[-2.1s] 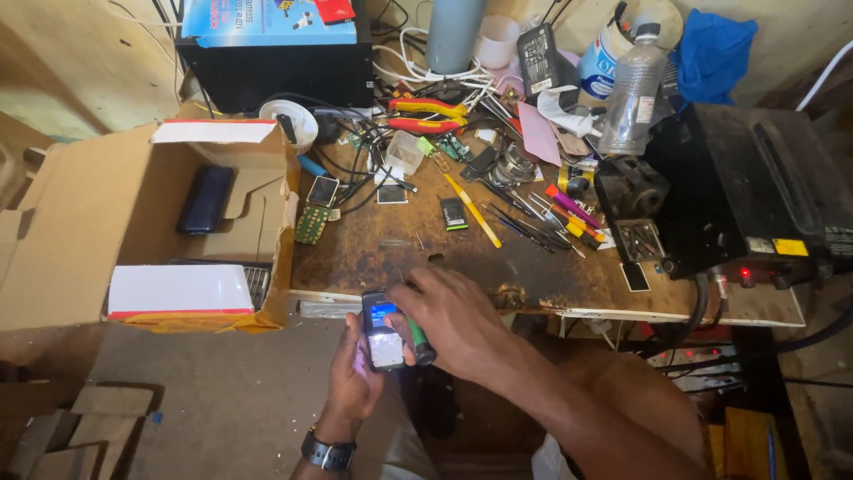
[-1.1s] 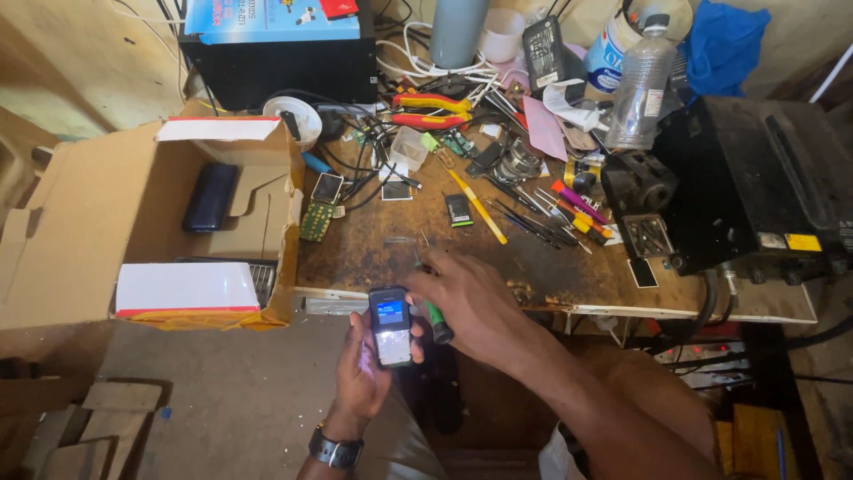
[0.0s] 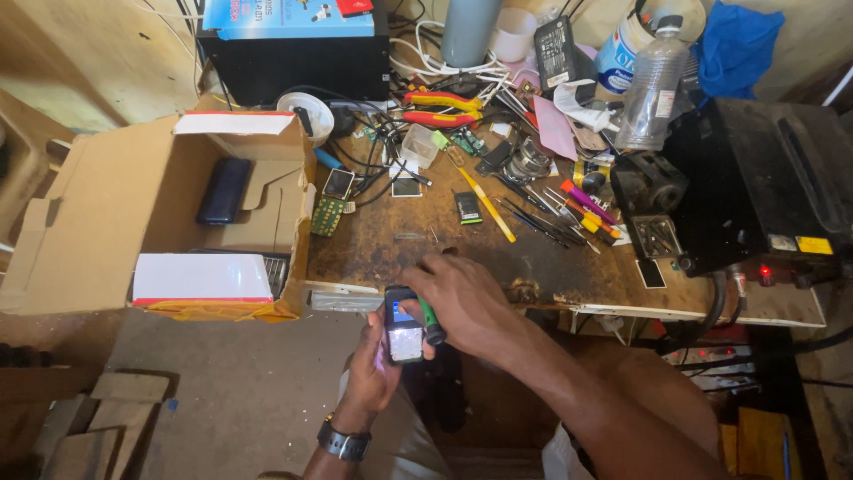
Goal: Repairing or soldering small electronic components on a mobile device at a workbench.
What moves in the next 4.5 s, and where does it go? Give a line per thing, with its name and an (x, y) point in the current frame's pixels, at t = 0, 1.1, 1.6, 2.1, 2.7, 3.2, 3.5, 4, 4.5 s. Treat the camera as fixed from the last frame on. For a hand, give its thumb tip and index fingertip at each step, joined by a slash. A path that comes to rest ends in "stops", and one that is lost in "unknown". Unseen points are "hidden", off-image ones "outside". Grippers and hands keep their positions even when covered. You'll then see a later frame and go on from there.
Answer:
green screwdriver with black cap: (429, 319) (429, 318) (439, 297) (424, 316) (431, 306) (432, 305) (429, 306) (429, 302) (426, 309)
left hand: (370, 315)/(413, 303) (368, 312)/(410, 300) (365, 312)/(411, 294) (364, 312)/(407, 289) (366, 313)/(413, 296) (386, 315)/(416, 295) (412, 348)/(416, 297) (413, 346)/(421, 302) (407, 330)/(418, 302)
right hand: (402, 310)/(405, 278) (443, 311)/(403, 278) (435, 309)/(409, 255) (411, 301)/(402, 272) (422, 311)/(411, 274) (426, 314)/(405, 272) (434, 324)/(407, 273) (416, 318)/(400, 278) (421, 321)/(405, 281)

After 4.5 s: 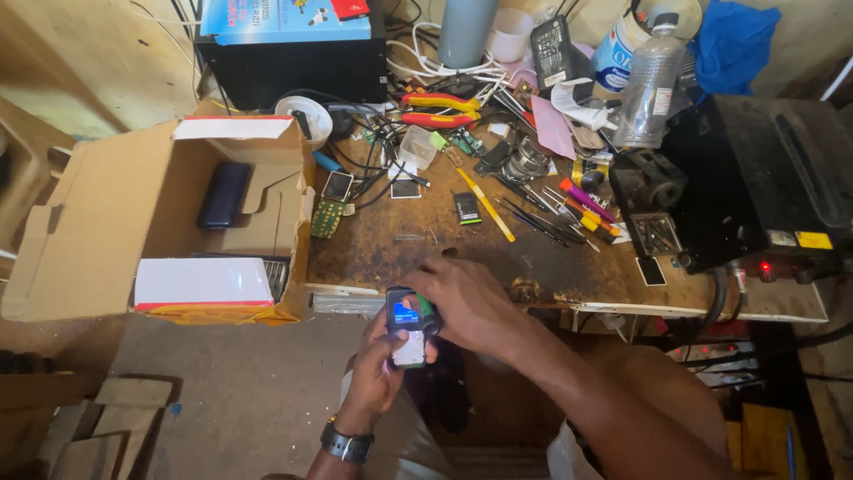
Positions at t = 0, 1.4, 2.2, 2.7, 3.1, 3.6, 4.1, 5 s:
left hand: (407, 331)/(417, 304) (383, 319)/(414, 300) stops

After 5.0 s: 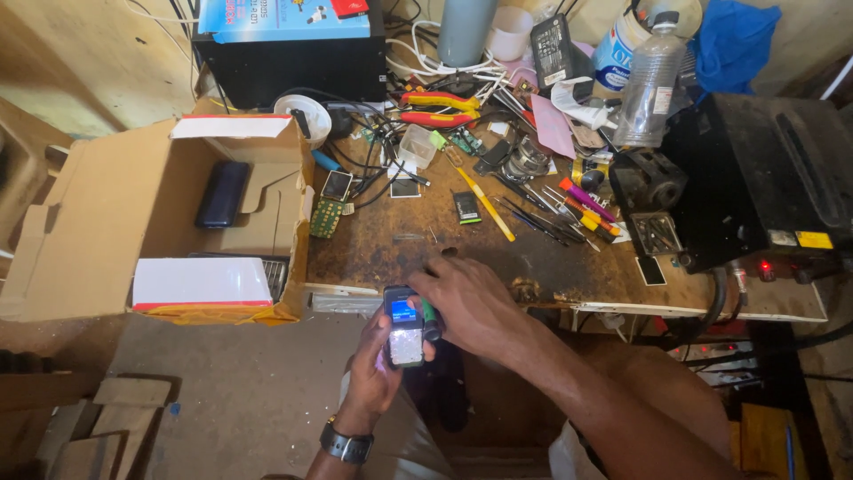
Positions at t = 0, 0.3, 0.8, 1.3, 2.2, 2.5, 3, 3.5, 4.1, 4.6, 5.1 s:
black keypad phone with lit screen: (404, 328) (404, 327) (404, 326) (405, 327) (404, 326) (404, 327) (403, 327) (403, 322) (399, 322) (393, 305) (392, 306)
green screwdriver with black cap: (428, 315) (428, 315) (428, 314) (429, 315) (427, 312) (430, 309) (430, 307) (440, 296) (439, 286) (442, 294) (439, 297)
left hand: (386, 318)/(416, 299) (386, 318)/(417, 302) (386, 318)/(418, 301) (388, 319)/(417, 301) (392, 318)/(416, 299) (397, 316)/(419, 300) (376, 311)/(415, 308) (378, 312)/(429, 312) (387, 321)/(407, 299) (414, 320)/(388, 293) (417, 317)/(390, 285)
right hand: (428, 322)/(414, 288) (426, 324)/(413, 288) (428, 324)/(411, 285) (433, 327)/(409, 282) (421, 322)/(410, 280) (426, 319)/(412, 280) (427, 322)/(409, 280) (410, 294)/(409, 279) (403, 290)/(394, 271) (399, 293)/(415, 310) (397, 289)/(429, 309)

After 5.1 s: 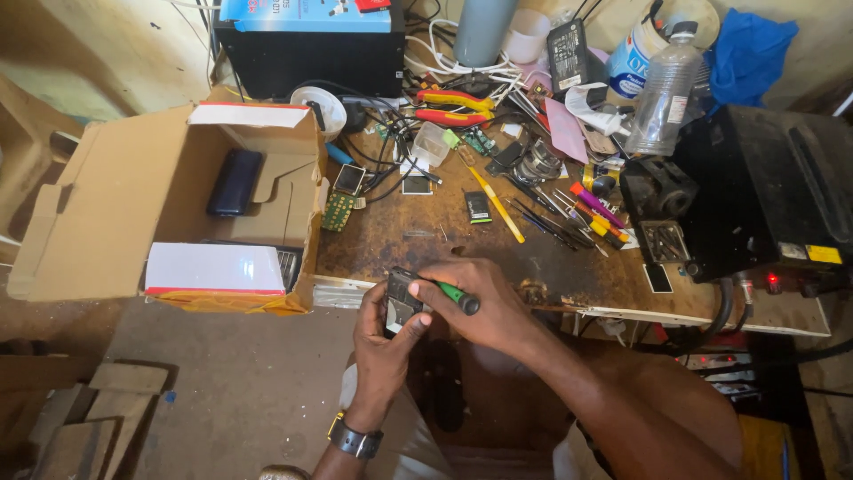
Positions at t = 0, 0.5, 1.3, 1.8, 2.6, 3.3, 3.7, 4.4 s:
black keypad phone with lit screen: (404, 301) (410, 300) (404, 314) (407, 325) (414, 313) (421, 311) (425, 302) (425, 303)
green screwdriver with black cap: (453, 293) (459, 287) (448, 303) (451, 296) (461, 285) stops
left hand: (426, 314)/(400, 281) (408, 307)/(418, 283) (399, 310)/(427, 333) (375, 311)/(438, 339) (388, 311)/(437, 322) (399, 313)/(443, 329) (430, 319)/(447, 320) (431, 317)/(448, 322)
right hand: (413, 284)/(442, 306) (415, 277)/(444, 297) (412, 291)/(420, 301) (410, 289)/(417, 305) (422, 273)/(422, 293) (426, 272)/(429, 291) (426, 268)/(442, 295) (426, 273)/(443, 290)

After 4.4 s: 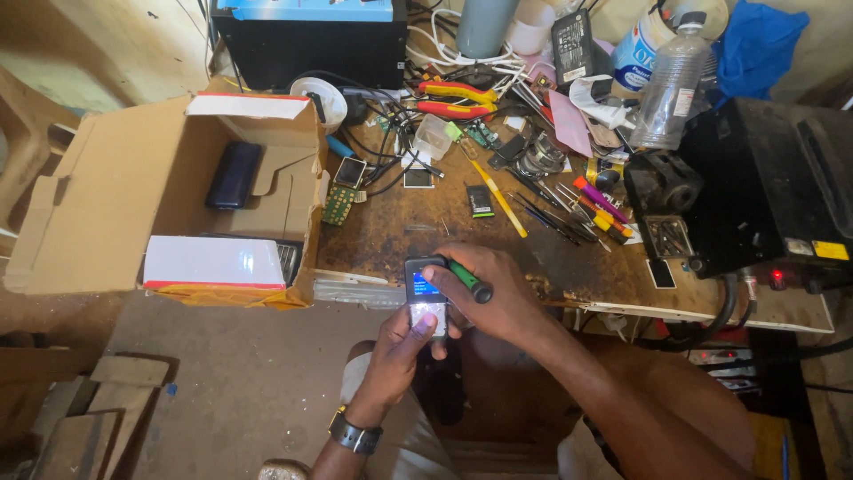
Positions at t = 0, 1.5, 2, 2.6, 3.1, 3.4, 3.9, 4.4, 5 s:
green screwdriver with black cap: (467, 277) (472, 274) (475, 275) (472, 278) (472, 278) (472, 277) (471, 278) (470, 277) (482, 268)
left hand: (432, 313)/(449, 318) (429, 316)/(441, 307) (429, 316)/(443, 304) (428, 316)/(442, 311) (429, 316)/(443, 308) (428, 316)/(441, 304) (429, 315)/(441, 309) (427, 314)/(441, 310) (423, 313)/(440, 296)
right hand: (427, 268)/(444, 285) (436, 262)/(438, 257) (439, 261)/(438, 264) (439, 265)/(438, 256) (438, 265)/(438, 257) (439, 266)/(438, 257) (437, 265)/(437, 259) (437, 265)/(437, 259) (443, 255)/(437, 255)

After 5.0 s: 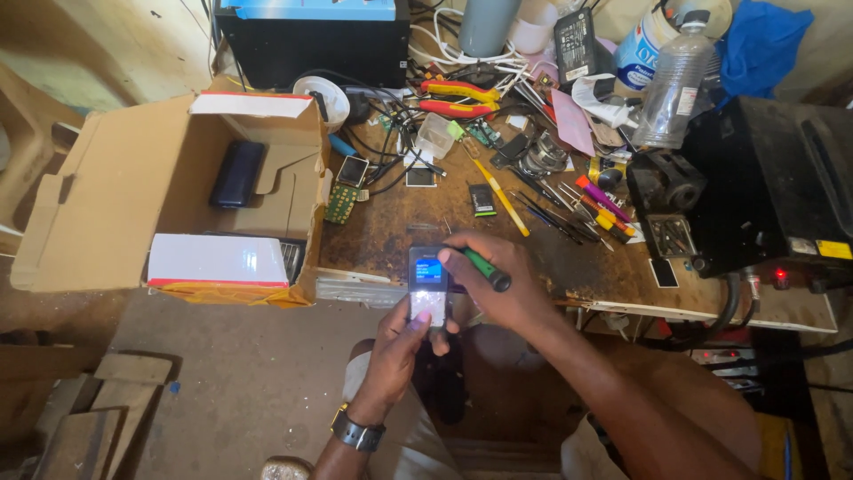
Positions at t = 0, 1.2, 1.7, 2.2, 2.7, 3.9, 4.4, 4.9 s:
black keypad phone with lit screen: (428, 287) (396, 267) (407, 272) (391, 268) (363, 267) (362, 267) (387, 271) (255, 205)
green screwdriver with black cap: (484, 267) (479, 268) (478, 269) (475, 273) (471, 279) (475, 285) (491, 271) (551, 253)
left hand: (425, 312)/(442, 295) (392, 288)/(408, 289) (404, 290)/(416, 288) (385, 285)/(399, 281) (353, 285)/(375, 283) (360, 286)/(369, 289) (383, 294)/(392, 296) (239, 257)/(276, 275)
right hand: (446, 253)/(439, 253) (450, 256)/(439, 245) (449, 256)/(439, 247) (447, 265)/(436, 250) (440, 270)/(433, 254) (442, 272)/(434, 257) (462, 265)/(450, 249) (511, 231)/(498, 226)

